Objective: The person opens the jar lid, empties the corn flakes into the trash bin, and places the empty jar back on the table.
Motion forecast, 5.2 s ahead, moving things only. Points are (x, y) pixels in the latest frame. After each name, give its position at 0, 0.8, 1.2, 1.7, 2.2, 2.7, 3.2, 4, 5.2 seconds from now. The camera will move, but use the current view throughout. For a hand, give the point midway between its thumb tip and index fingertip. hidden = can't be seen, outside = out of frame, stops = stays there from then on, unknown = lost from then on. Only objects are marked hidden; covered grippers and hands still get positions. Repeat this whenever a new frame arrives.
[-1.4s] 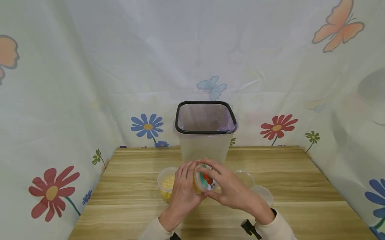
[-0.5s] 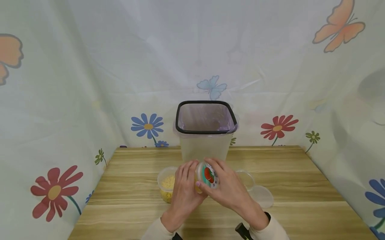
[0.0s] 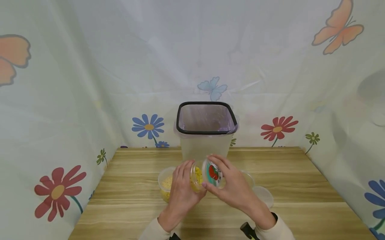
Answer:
small clear plastic jar: (196, 177) (188, 175) (187, 173) (184, 170) (182, 170) (180, 169) (180, 167) (177, 160) (179, 132)
round lid with tomato picture label: (214, 173) (214, 185) (211, 191) (208, 195) (209, 197) stops
left hand: (204, 173) (192, 172) (191, 171) (188, 168) (187, 167) (185, 166) (185, 165) (181, 158) (182, 131)
right hand: (207, 169) (208, 179) (205, 185) (203, 193) (204, 195) (205, 198) (204, 194) (201, 182) (218, 137)

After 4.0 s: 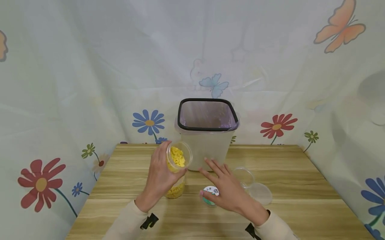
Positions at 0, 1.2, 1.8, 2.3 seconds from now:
small clear plastic jar: (178, 157) (181, 129) (180, 118) (180, 112)
left hand: (183, 154) (184, 127) (184, 117) (184, 112)
right hand: (202, 179) (219, 134) (225, 119) (228, 110)

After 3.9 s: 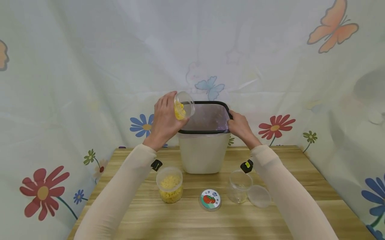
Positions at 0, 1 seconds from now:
small clear plastic jar: (183, 107) (191, 103)
left hand: (187, 106) (194, 102)

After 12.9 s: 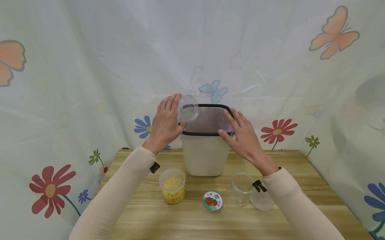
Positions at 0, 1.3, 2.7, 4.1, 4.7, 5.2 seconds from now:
small clear plastic jar: (187, 109) (189, 138) (191, 172) (194, 196) (195, 199) (196, 199)
left hand: (187, 110) (191, 138) (194, 171) (197, 194) (199, 196) (199, 197)
right hand: (225, 121) (222, 147) (219, 169) (216, 185) (216, 188) (216, 189)

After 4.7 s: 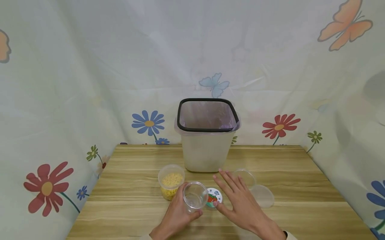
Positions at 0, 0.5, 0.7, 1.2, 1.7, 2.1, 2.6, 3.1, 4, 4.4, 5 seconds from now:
round lid with tomato picture label: (212, 198) (212, 198) (212, 198) (216, 196) (220, 195) stops
left hand: (199, 195) (199, 195) (200, 195) (201, 194) (203, 193) (202, 192) (202, 190) (206, 187) (206, 183) (200, 180) (187, 173)

